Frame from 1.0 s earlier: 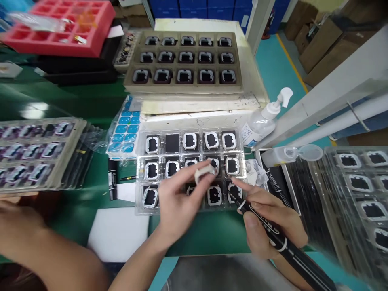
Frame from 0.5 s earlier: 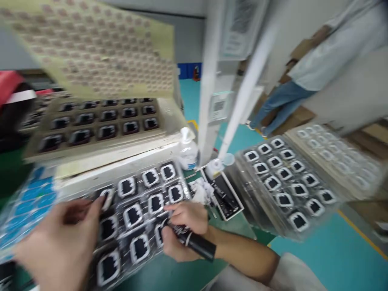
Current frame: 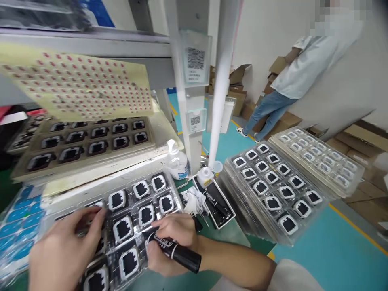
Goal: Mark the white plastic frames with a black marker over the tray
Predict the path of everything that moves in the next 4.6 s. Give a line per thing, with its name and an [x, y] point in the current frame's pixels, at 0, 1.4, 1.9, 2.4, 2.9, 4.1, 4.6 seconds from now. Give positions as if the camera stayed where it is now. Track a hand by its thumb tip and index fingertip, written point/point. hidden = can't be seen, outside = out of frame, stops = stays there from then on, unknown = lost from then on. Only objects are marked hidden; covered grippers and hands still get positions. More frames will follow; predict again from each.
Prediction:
black marker pen: [175, 251] [176, 242] [173, 241] stops
white plastic frame: [117, 200] [144, 222] [148, 223] [148, 224] [148, 224] [144, 227] [146, 227]
right hand: [148, 237]/[160, 241] [154, 232]/[147, 235] [152, 229]/[144, 234] [152, 230]/[146, 233] [151, 231]/[148, 234] [152, 233]/[143, 236] [151, 232]/[143, 236]

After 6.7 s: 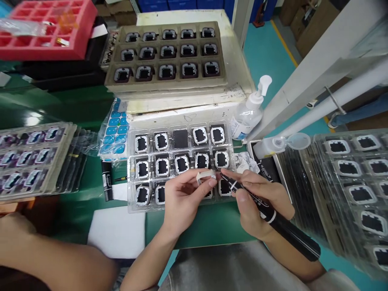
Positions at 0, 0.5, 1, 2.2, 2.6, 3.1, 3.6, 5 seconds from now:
black marker pen: [273, 218] [269, 213] [271, 218] [282, 216] [263, 219] [259, 217] [257, 215] [259, 213]
white plastic frame: [206, 177] [179, 140] stops
white plastic frame: [199, 136] [199, 136] [199, 136] [193, 157] [211, 171] stops
left hand: [214, 179]/[212, 174] [182, 140]/[171, 138] [174, 135]/[176, 137] [206, 159]/[191, 164] [223, 175]/[222, 170] [223, 176]/[221, 170] [220, 176]/[220, 170] [220, 174]/[219, 170]
right hand: [234, 188]/[233, 196] [237, 189]/[242, 194] [239, 189]/[246, 195] [246, 188]/[254, 191] [229, 189]/[230, 194] [224, 185]/[226, 191] [223, 185]/[226, 190] [226, 187]/[227, 189]

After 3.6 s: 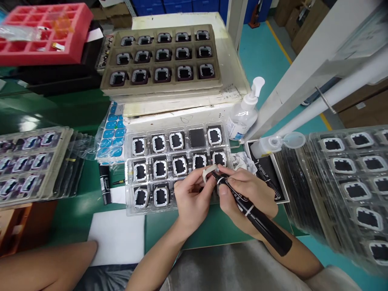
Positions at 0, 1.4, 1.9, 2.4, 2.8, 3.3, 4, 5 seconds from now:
black marker pen: [253, 214] [256, 212] [256, 214] [254, 213] [252, 211] [258, 214] [256, 213] [261, 221]
right hand: [220, 185]/[223, 190] [223, 187]/[223, 189] [221, 187]/[222, 192] [221, 187]/[222, 190] [221, 186]/[222, 190] [223, 188]/[224, 193] [221, 186]/[223, 190] [221, 194]/[219, 192]

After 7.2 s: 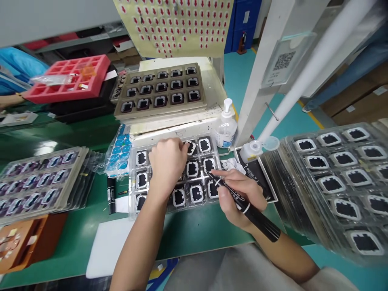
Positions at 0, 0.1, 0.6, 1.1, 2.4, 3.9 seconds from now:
black marker pen: [246, 207] [249, 206] [261, 205] [249, 208] [224, 198] [225, 199]
white plastic frame: [204, 145] [204, 145] [205, 144] [193, 168] [197, 175] [197, 176]
left hand: [186, 145]/[182, 151] [182, 145]/[179, 152] [209, 147]/[202, 142] [202, 167]/[197, 158] [201, 176]/[203, 168] [202, 176]/[203, 169]
right hand: [218, 189]/[225, 189] [221, 188]/[227, 188] [237, 187]/[244, 183] [223, 191]/[227, 188] [203, 183]/[201, 183] [203, 182]/[202, 184]

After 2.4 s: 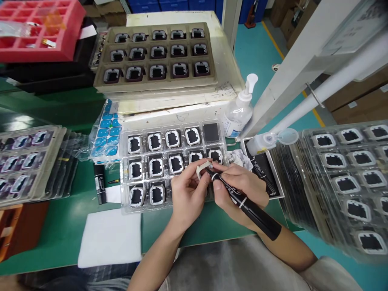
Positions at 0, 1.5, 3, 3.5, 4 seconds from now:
black marker pen: [244, 203] [243, 202] [250, 207] [251, 202] [262, 220]
left hand: [210, 170]/[211, 161] [210, 171]/[211, 162] [212, 171]/[211, 163] [213, 173]/[212, 181] [216, 177]/[218, 173]
right hand: [214, 181]/[215, 184] [214, 180]/[215, 183] [216, 184]/[217, 186] [218, 182]/[222, 184] [225, 194]/[230, 195]

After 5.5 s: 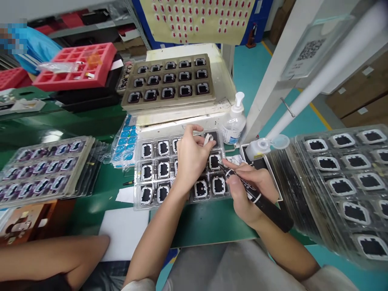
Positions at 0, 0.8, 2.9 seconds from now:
black marker pen: [257, 199] [260, 200] [265, 187]
white plastic frame: [163, 147] [163, 147] [109, 76]
white plastic frame: [176, 145] [176, 145] [135, 74]
white plastic frame: [208, 141] [213, 140] [180, 66]
clear plastic tray of frames: [181, 167] [181, 167] [136, 96]
left hand: [212, 142]/[204, 131] [212, 142]/[210, 145] [114, 124]/[110, 136]
right hand: [233, 177]/[240, 181] [232, 177]/[238, 180] [250, 173]/[248, 174]

